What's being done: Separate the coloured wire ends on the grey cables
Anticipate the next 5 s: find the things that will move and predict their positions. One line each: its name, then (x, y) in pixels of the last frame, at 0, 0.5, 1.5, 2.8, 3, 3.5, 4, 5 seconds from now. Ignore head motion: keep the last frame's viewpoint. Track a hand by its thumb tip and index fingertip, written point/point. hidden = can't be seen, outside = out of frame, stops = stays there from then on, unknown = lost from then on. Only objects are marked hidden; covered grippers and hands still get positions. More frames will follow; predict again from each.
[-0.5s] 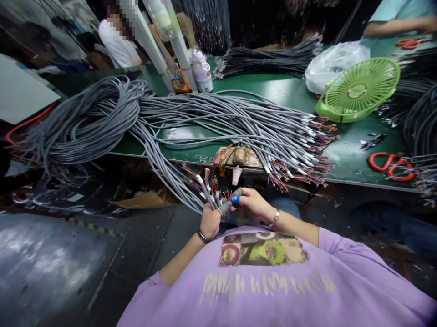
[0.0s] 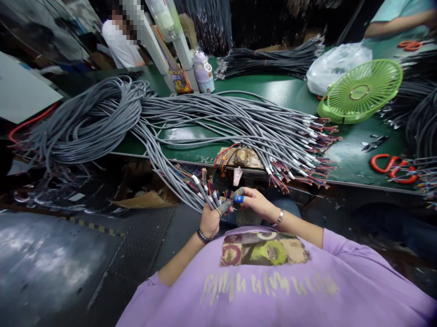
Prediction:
bunch of grey cables with coloured wire ends: (201, 194) (201, 186) (211, 180) (203, 183) (205, 182) (204, 182) (203, 187) (201, 185)
left hand: (231, 202)/(231, 207) (232, 200)/(230, 204) (235, 194)/(234, 197) (235, 194)/(232, 199) (235, 193)/(232, 196) (236, 194)/(232, 199) (234, 198)/(233, 206) (233, 195)/(231, 202)
right hand: (234, 200)/(235, 201) (240, 169)/(233, 180) (239, 165)/(234, 175) (240, 166)/(232, 177) (239, 165)/(232, 174) (242, 166)/(232, 176) (236, 195)/(232, 194) (247, 172)/(241, 184)

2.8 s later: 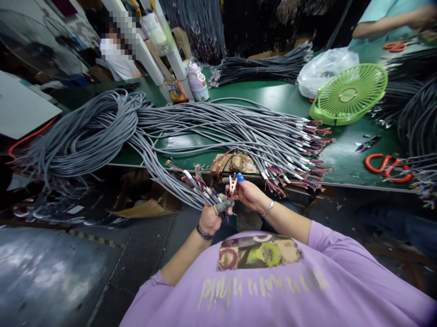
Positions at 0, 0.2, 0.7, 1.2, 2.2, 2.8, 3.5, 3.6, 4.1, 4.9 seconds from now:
right hand: (236, 173)/(228, 184) (235, 171)/(228, 181) (237, 173)/(228, 183) (231, 203)/(228, 202) (242, 178)/(237, 190) (238, 177)/(236, 185) (237, 171)/(228, 181) (240, 171)/(229, 183) (235, 175)/(229, 184) (238, 170)/(229, 181)

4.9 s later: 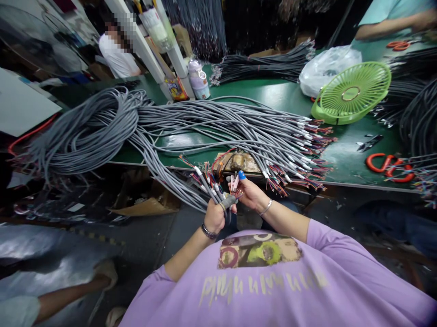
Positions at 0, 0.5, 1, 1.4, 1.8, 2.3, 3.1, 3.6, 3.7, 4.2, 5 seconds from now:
bunch of grey cables with coloured wire ends: (205, 189) (200, 193) (200, 191) (203, 191) (202, 190) (204, 197) (202, 199) (204, 200) (201, 201) (205, 201) (206, 201)
left hand: (235, 195)/(234, 203) (230, 199)/(231, 207) (230, 198)/(231, 204) (232, 197)/(232, 206) (232, 197)/(231, 204) (234, 203)/(235, 212) (233, 204)/(233, 212) (236, 212)/(235, 219) (233, 209)/(233, 215) (234, 208)/(234, 214) (234, 208)/(236, 213)
right hand: (240, 169)/(230, 180) (236, 176)/(230, 181) (237, 172)/(231, 181) (234, 172)/(230, 180) (239, 172)/(228, 182) (236, 201)/(236, 200) (233, 202)/(236, 203) (230, 197)/(233, 200) (234, 193)/(235, 198) (230, 205)/(234, 205) (228, 203)/(234, 205)

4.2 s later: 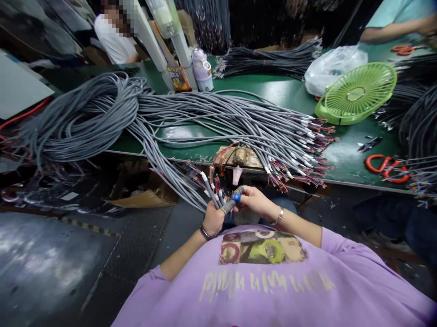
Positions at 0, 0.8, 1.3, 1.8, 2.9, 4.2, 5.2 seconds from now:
bunch of grey cables with coloured wire ends: (206, 193) (208, 193) (206, 193) (203, 194) (204, 183) stops
left hand: (235, 201)/(235, 207) (235, 201)/(237, 206) (236, 201)/(235, 209) (232, 199)/(233, 204) (236, 192)/(237, 200) stops
right hand: (231, 197)/(235, 198) (230, 195)/(235, 198) (233, 195)/(234, 197) (232, 193)/(234, 196) (239, 167)/(232, 176) (241, 168)/(232, 177) (242, 164)/(232, 174)

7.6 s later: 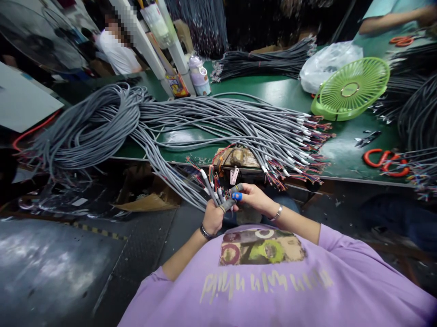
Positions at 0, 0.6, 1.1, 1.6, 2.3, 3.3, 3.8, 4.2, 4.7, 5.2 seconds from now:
bunch of grey cables with coloured wire ends: (206, 191) (203, 190) (199, 191) (202, 189) (201, 191) (207, 182) (201, 186) (202, 184) (203, 185) (199, 186)
left hand: (235, 199)/(235, 203) (232, 197)/(234, 202) (229, 196)/(230, 201) (232, 198)/(233, 203) (230, 197)/(231, 205) (235, 190)/(234, 195) (232, 194)/(232, 201) (231, 189)/(232, 196) stops
right hand: (233, 196)/(232, 195) (232, 193)/(234, 195) (232, 193)/(236, 195) (228, 193)/(228, 196) (229, 192)/(233, 195) (236, 165)/(231, 173) stops

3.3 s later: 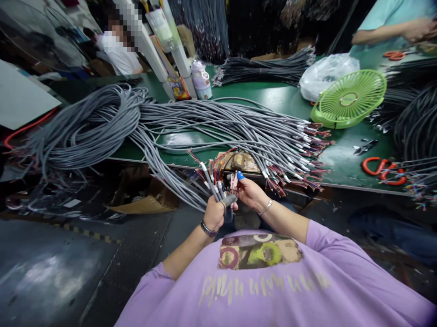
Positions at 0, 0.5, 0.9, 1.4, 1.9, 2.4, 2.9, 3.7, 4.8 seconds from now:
bunch of grey cables with coloured wire ends: (208, 186) (201, 190) (203, 188) (203, 189) (199, 190) (205, 190) (204, 189) (211, 196) (200, 194)
left hand: (236, 195)/(234, 200) (232, 199)/(232, 206) (232, 194)/(233, 201) (232, 195)/(233, 202) (229, 195)/(230, 201) (232, 195)/(233, 200) (232, 195)/(232, 201) (238, 206)/(237, 213) (231, 199)/(232, 206)
right hand: (237, 170)/(232, 177) (238, 171)/(231, 180) (237, 171)/(231, 179) (241, 169)/(230, 179) (239, 171)/(232, 181) (236, 170)/(232, 179) (237, 169)/(232, 178) (232, 200)/(234, 202) (238, 193)/(236, 196)

